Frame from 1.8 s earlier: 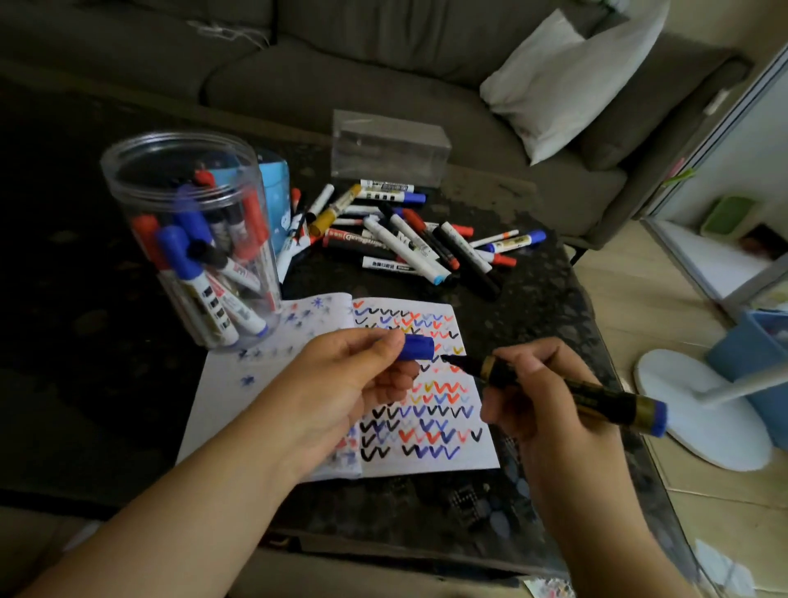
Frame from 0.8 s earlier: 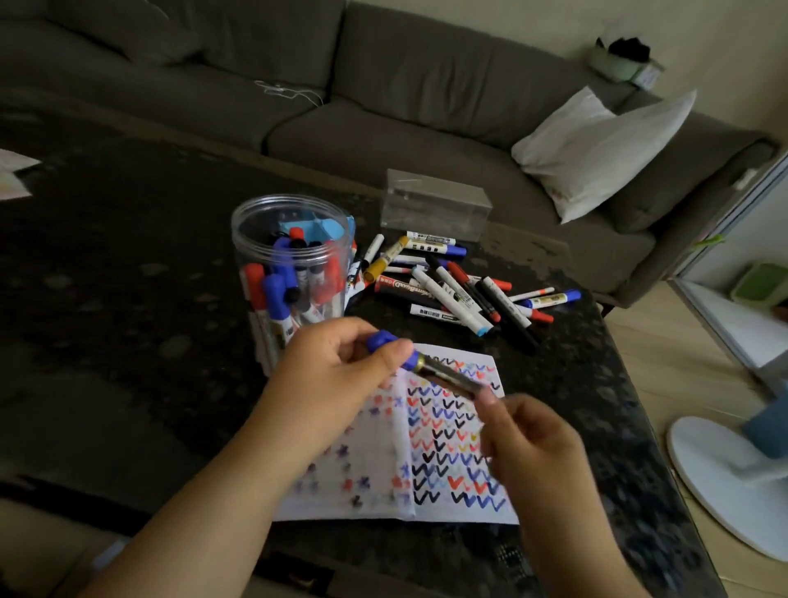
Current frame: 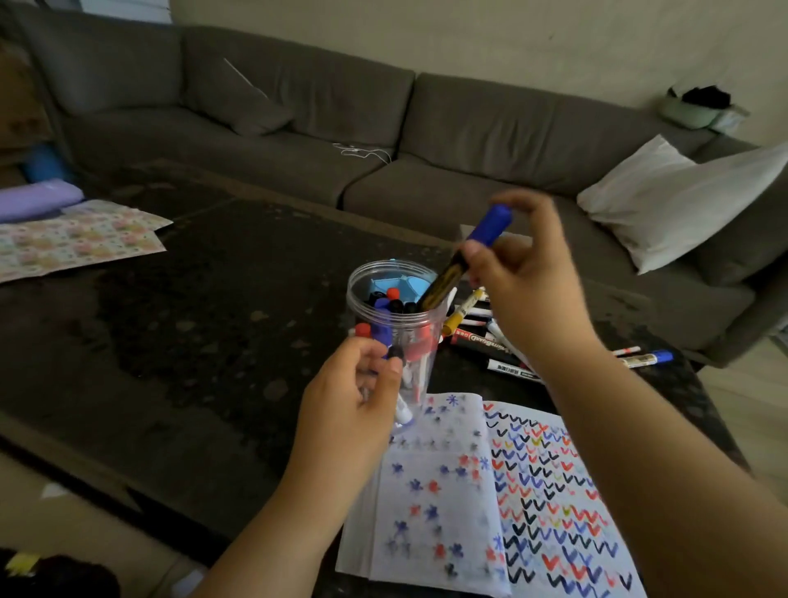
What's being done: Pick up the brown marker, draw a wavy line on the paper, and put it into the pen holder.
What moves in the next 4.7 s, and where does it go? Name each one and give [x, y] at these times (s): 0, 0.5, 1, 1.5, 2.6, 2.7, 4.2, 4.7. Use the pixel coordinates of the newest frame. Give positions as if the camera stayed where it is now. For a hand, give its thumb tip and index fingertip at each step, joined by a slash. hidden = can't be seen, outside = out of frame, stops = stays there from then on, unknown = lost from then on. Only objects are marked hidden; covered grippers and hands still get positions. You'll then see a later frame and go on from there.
brown marker with blue cap: [461, 261] [420, 367] stops
white marker with black cap and black lettering: [507, 370] [507, 370] [507, 370] [493, 375] [561, 476] [587, 502] [617, 586] outside
left hand: [397, 356]/[397, 349] [408, 367]/[412, 370] [507, 394]/[504, 387] [497, 394]/[497, 390] [549, 478]/[552, 466] [524, 456]/[540, 448] [531, 430]/[540, 445] [619, 580]/[617, 556]
right hand: [465, 242]/[489, 204] [451, 284]/[434, 282] [565, 402]/[559, 384] [500, 380]/[492, 359] [563, 444]/[540, 456] [578, 449]/[548, 465] [595, 532]/[568, 510] [705, 578]/[671, 588]

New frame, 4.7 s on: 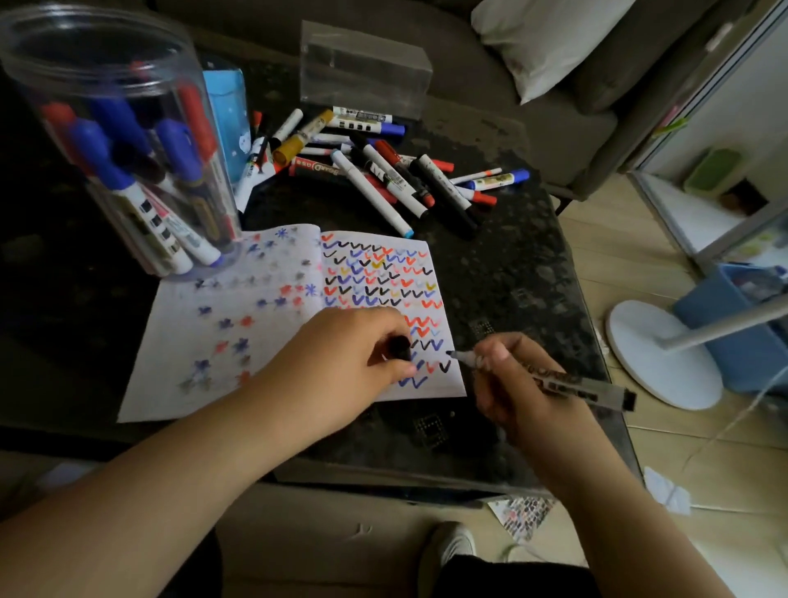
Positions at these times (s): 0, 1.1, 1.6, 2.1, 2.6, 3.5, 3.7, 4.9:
white marker with black cap and black lettering: [548, 382] [530, 390] [562, 345] [545, 336] [523, 305] [130, 250] [141, 228] [173, 190]
left hand: [423, 363]/[423, 343] [422, 378]/[420, 362] [396, 313]/[409, 309] [408, 327]/[427, 322] [403, 321]/[420, 337] [125, 152]/[111, 137] [96, 140]/[82, 114] [141, 182]/[136, 154]
right hand: [491, 342]/[468, 359] [449, 365]/[470, 391] [497, 307]/[478, 334] [485, 309]/[487, 339] [443, 281]/[472, 324] [136, 182]/[117, 171] [87, 188]/[101, 160] [127, 18]/[149, 66]

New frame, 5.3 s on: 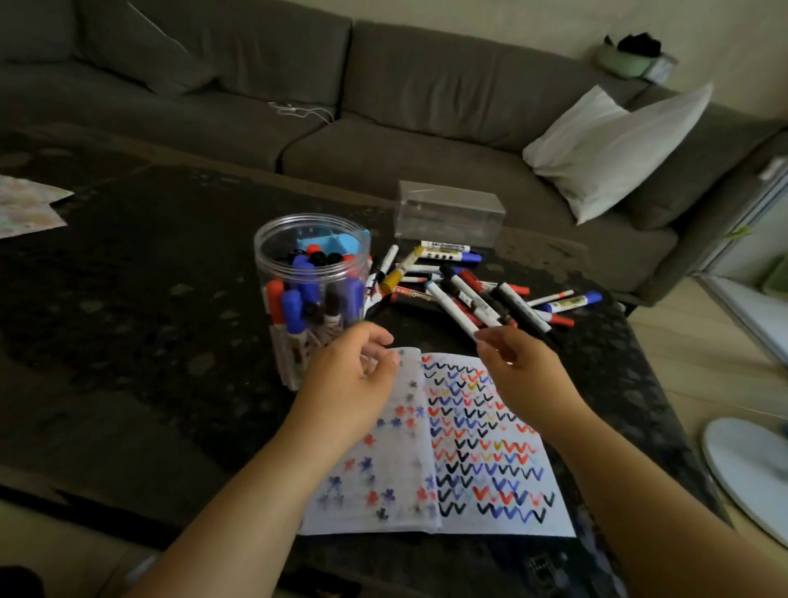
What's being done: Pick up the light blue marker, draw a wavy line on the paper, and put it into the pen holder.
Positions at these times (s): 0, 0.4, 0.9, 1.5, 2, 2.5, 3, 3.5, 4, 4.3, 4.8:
white marker with light blue ends: [453, 311] [457, 312] [492, 359] [547, 511] [528, 442] [604, 549] outside [662, 553] [668, 499] [653, 507] [661, 501]
left hand: [394, 346]/[397, 335] [443, 342]/[444, 334] [435, 361]/[444, 366] [516, 405]/[552, 428] [525, 413]/[557, 437] [575, 438]/[606, 455] [506, 445]/[526, 467] [511, 491]/[515, 482] [549, 487]/[536, 492] [543, 482]/[533, 485] [542, 479]/[530, 486]
right hand: [479, 339]/[471, 328] [473, 329]/[482, 316] [515, 389]/[508, 395] [529, 416]/[504, 444] [515, 446]/[522, 496] [573, 457]/[560, 498] [607, 587]/outside [614, 499]/[592, 479] [576, 479]/[572, 493] [564, 492]/[573, 508] [574, 483]/[580, 501]

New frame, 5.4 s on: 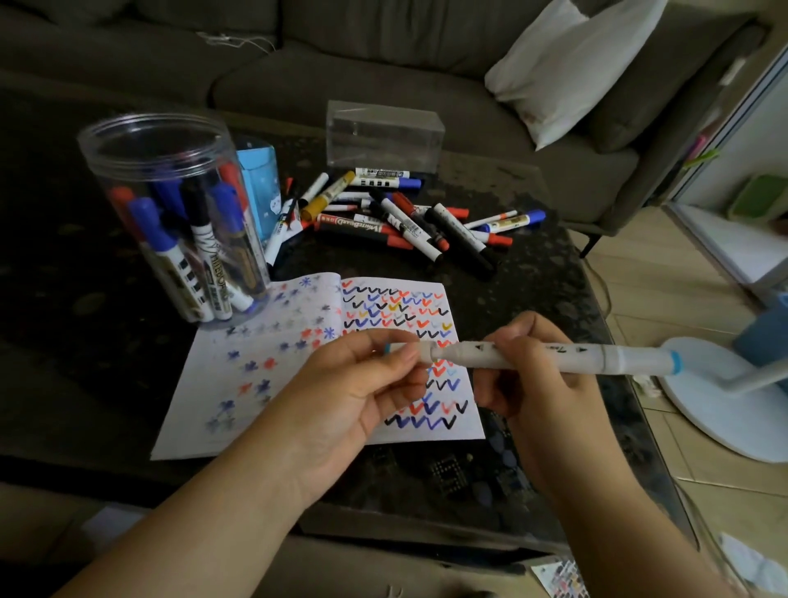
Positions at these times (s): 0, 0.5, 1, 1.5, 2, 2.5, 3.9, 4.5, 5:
white marker with light blue ends: [548, 358] [518, 352] [407, 278] [210, 65] [191, 148] [212, 138] stops
black marker with red ends: [363, 234] [363, 234] [363, 234] [363, 234] [363, 234] [363, 234] [452, 409] [419, 397] [542, 366]
left hand: [417, 362]/[428, 348] [427, 371]/[422, 404] [318, 288]/[331, 295] [110, 199]/[107, 171] [145, 219]/[145, 199] [262, 251]/[266, 246] [409, 307]/[449, 327] [355, 275]/[373, 295] [417, 365]/[411, 359]
right hand: [493, 339]/[497, 363] [459, 335]/[485, 374] [459, 250]/[426, 278] outside/[199, 3] [146, 85]/[144, 50] [363, 205]/[358, 205] [431, 335]/[395, 363] [393, 391]/[388, 428] [492, 372]/[470, 344]

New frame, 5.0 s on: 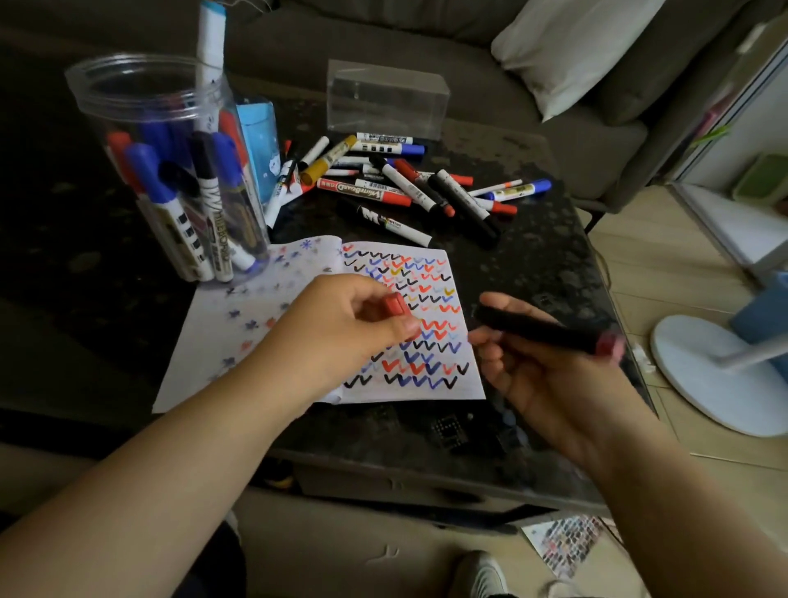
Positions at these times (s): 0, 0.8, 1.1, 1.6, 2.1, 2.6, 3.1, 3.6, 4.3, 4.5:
black marker with red ends: [544, 330] [550, 374] [546, 375] [578, 350] [531, 303] [495, 285] [388, 223] [202, 12] [199, 83] [199, 83]
left hand: [420, 323]/[415, 315] [455, 361]/[445, 353] [451, 359]/[447, 349] [431, 319]/[438, 325] [416, 303]/[428, 302] [416, 303]/[416, 332] [306, 234]/[314, 220] [119, 158]/[105, 120] [260, 201]/[264, 192] [302, 199]/[308, 194]
right hand: [496, 331]/[475, 301] [478, 362]/[485, 377] [475, 369]/[483, 383] [500, 329]/[506, 341] [488, 279]/[494, 303] [450, 259]/[474, 293] [450, 179]/[425, 209] outside [311, 62]/[307, 40] [404, 195]/[397, 194]

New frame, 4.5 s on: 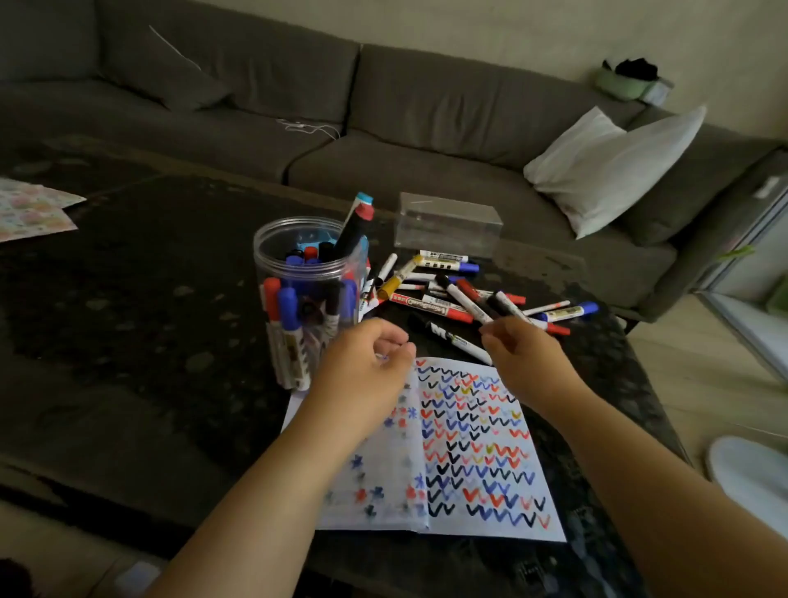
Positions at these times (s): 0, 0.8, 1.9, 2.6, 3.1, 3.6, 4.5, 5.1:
white marker with black cap and striped band: [452, 339] [458, 316] [567, 548] [599, 567] [678, 532] [611, 517] [527, 521] [584, 465]
left hand: [411, 339]/[414, 334] [425, 344]/[429, 337] [547, 437]/[573, 458] [490, 431]/[497, 436] [548, 504]/[544, 493] [482, 459]/[481, 454] [425, 467]/[427, 475] [419, 428]/[434, 423]
right hand: [484, 329]/[473, 324] [469, 332]/[470, 333] [544, 453]/[536, 493] [573, 499]/[552, 470] [625, 488]/[580, 506] [521, 499]/[534, 520] [452, 509]/[482, 534] [521, 431]/[521, 465]

